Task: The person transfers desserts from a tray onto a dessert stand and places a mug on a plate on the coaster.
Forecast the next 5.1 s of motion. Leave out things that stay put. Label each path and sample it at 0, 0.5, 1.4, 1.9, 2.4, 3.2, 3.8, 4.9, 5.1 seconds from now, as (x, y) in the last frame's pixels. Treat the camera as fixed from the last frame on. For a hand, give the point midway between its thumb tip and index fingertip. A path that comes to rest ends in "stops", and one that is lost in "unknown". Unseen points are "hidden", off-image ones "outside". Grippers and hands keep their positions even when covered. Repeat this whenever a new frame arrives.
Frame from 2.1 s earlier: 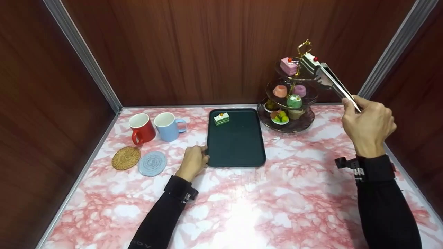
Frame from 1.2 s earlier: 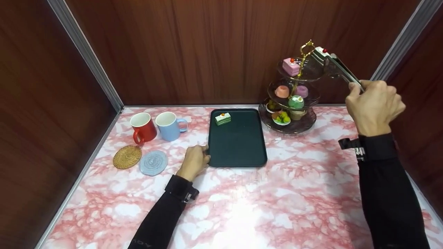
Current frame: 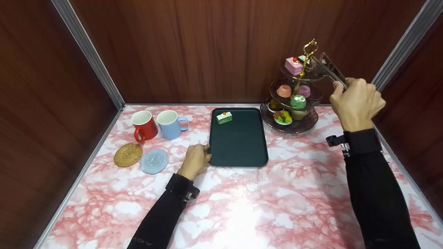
metal serving tongs: (332, 71) (338, 73) (313, 86) (288, 101) (271, 113) (246, 127) (236, 128) stops
right hand: (344, 78) (350, 82) (324, 94) (300, 108) (283, 119) (257, 130) (248, 133) stops

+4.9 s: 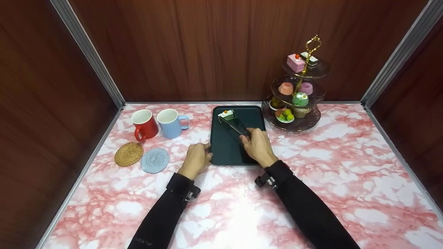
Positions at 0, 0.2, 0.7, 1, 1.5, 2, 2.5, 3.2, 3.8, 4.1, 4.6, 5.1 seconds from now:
metal serving tongs: (237, 127) (237, 127) (242, 124) (249, 122) (262, 116) (276, 108) (287, 99) (316, 85) (332, 79) (333, 77) (332, 74) (333, 70)
green layered cake slice: (226, 116) (226, 116) (230, 112) (236, 108) (247, 101) (259, 88) (270, 79) (299, 60) (316, 56) (316, 57) (315, 59) (314, 62)
right hand: (247, 131) (248, 130) (254, 129) (260, 127) (272, 123) (286, 115) (298, 108) (326, 92) (344, 84) (345, 83) (345, 78) (345, 73)

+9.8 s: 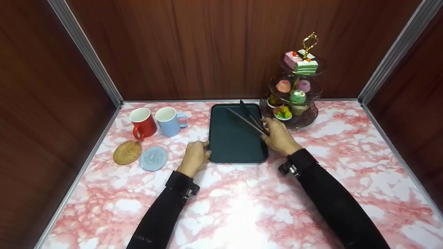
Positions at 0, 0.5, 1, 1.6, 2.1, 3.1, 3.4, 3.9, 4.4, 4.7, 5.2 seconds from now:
light blue coaster: (154, 158) (154, 158) (154, 158) (154, 158) (154, 158) (156, 158) (160, 159) (171, 165) (180, 168) (186, 171) (195, 174)
left hand: (212, 144) (212, 143) (213, 144) (205, 144) (186, 143) (170, 150) (170, 150) (175, 154) (181, 158) (186, 160) (193, 164)
right hand: (265, 126) (269, 126) (272, 131) (259, 134) (246, 137) (226, 146) (222, 150) (217, 154) (210, 163) (206, 171) (206, 180)

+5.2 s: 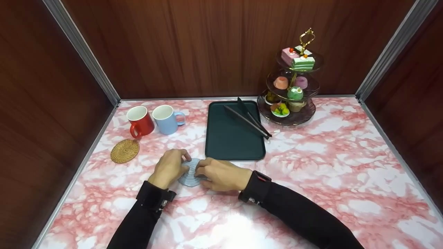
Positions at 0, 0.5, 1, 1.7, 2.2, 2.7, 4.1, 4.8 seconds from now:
light blue coaster: (192, 172) (200, 175) (212, 176) (226, 175) (236, 175) (247, 175) (277, 169) (288, 158)
left hand: (191, 162) (199, 164) (209, 168) (222, 172) (233, 174) (243, 174) (270, 170) (268, 172)
right hand: (203, 177) (212, 176) (223, 176) (236, 175) (247, 174) (256, 173) (282, 166) (293, 155)

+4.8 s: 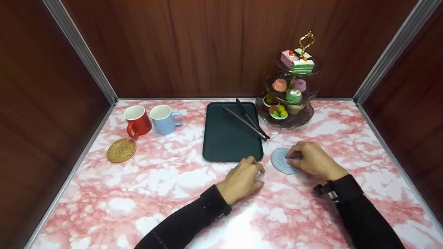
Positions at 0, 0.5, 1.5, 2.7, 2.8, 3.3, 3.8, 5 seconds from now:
light blue coaster: (286, 160) (294, 154) (304, 147) (307, 144) stops
left hand: (265, 175) (263, 171) (233, 146) (188, 126) (185, 125) (172, 126) (164, 126) (164, 119)
right hand: (291, 157) (299, 151) (309, 144) (313, 144) (313, 143) (310, 139) (306, 136) (287, 134)

